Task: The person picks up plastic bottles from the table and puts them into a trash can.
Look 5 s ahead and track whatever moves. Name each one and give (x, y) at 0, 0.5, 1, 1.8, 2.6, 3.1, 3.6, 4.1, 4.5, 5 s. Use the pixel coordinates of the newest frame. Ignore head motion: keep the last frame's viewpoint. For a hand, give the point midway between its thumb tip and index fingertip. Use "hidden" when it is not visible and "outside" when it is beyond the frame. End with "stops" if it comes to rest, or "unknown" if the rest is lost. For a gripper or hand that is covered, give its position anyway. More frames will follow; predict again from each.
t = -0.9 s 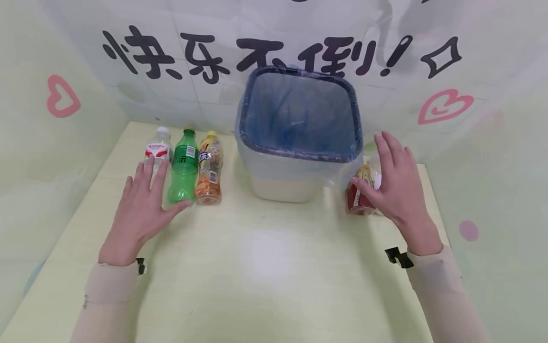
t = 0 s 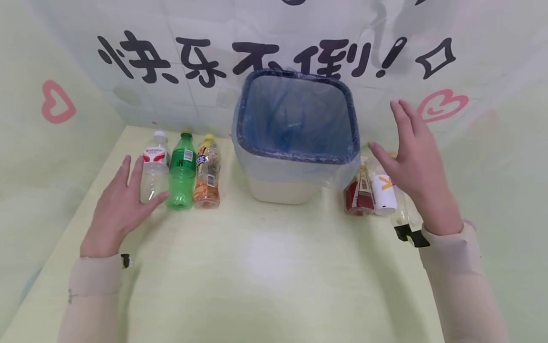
clear water bottle with white cap and red-white label: (155, 168) (155, 168) (155, 168) (157, 166) (144, 134) (187, 104) (211, 96) (243, 82) (257, 86) (294, 95)
left hand: (147, 176) (150, 169) (156, 166) (157, 166) (139, 141) (171, 116) (198, 109) (232, 94) (248, 95) (289, 100)
right hand: (373, 125) (356, 118) (335, 117) (342, 119) stops

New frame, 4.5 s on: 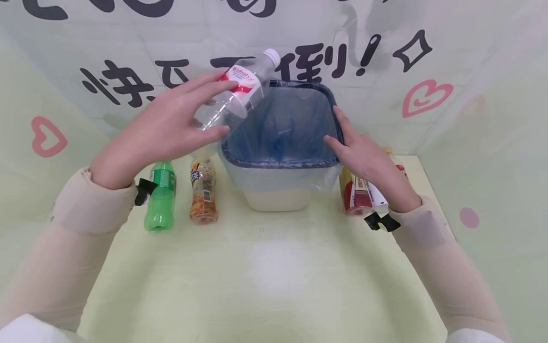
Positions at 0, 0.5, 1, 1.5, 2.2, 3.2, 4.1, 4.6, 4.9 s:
clear water bottle with white cap and red-white label: (234, 98) (272, 103) (287, 121) (291, 153) stops
left hand: (225, 108) (266, 108) (283, 111) (272, 103) (222, 99) (182, 115) (163, 151) (160, 162) (156, 167)

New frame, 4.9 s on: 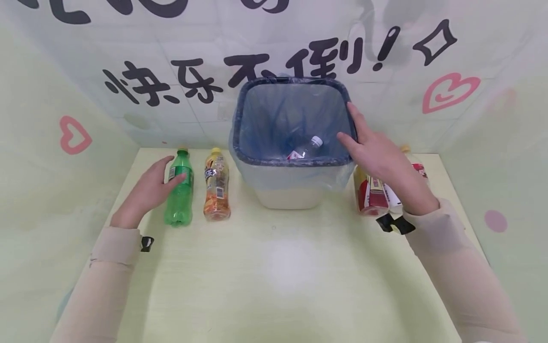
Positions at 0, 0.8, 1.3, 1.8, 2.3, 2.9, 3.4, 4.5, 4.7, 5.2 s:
green soda bottle: (180, 188) (182, 186) (180, 185) (167, 172) (164, 145) (169, 127) (196, 110) (258, 95) (264, 93) (292, 103)
left hand: (172, 164) (176, 174) (176, 173) (164, 157) (162, 130) (166, 115) (194, 97) (258, 89) (265, 88) (297, 96)

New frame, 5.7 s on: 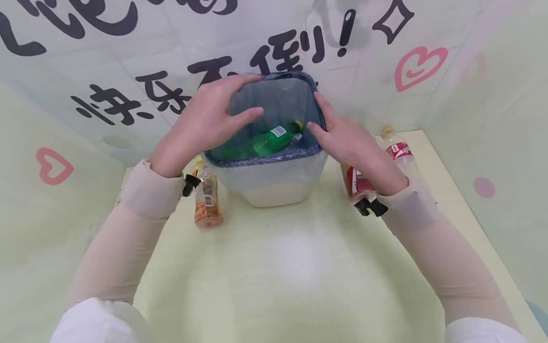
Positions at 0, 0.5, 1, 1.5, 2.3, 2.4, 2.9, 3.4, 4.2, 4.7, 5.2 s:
iced tea bottle with yellow cap and orange label: (205, 192) (205, 192) (205, 192) (205, 192) (205, 192) (205, 192) (205, 192) (206, 191) (177, 176) (162, 148) (161, 122)
left hand: (254, 94) (192, 103) (169, 134) (181, 154) (191, 177) (192, 178) (199, 180) (200, 180) (168, 164) (150, 138) (146, 113)

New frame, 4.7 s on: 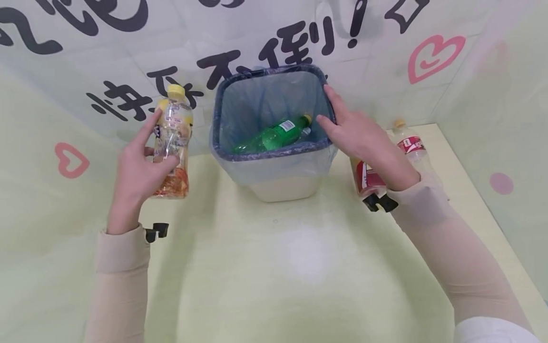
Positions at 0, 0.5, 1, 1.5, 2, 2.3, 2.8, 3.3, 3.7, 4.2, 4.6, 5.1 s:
iced tea bottle with yellow cap and orange label: (172, 143) (171, 117) (182, 72) (203, 60) (222, 54) (226, 56) (252, 127) stops
left hand: (160, 133) (156, 108) (163, 56) (179, 44) (200, 34) (204, 38) (207, 47) (204, 56) (212, 76) (212, 93) (211, 102) (215, 126)
right hand: (313, 101) (313, 100) (313, 101) (313, 100) (312, 100) (313, 101) (313, 101) (311, 101) (314, 97) (335, 94) (346, 100) (375, 104)

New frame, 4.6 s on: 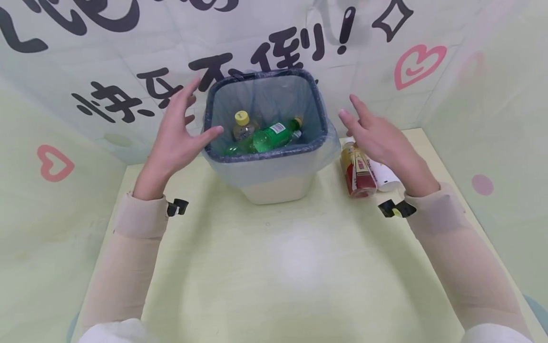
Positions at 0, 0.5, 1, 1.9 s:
left hand: (203, 104) (208, 128) (217, 140) (223, 145)
right hand: (337, 104) (364, 108) (386, 116) (406, 138)

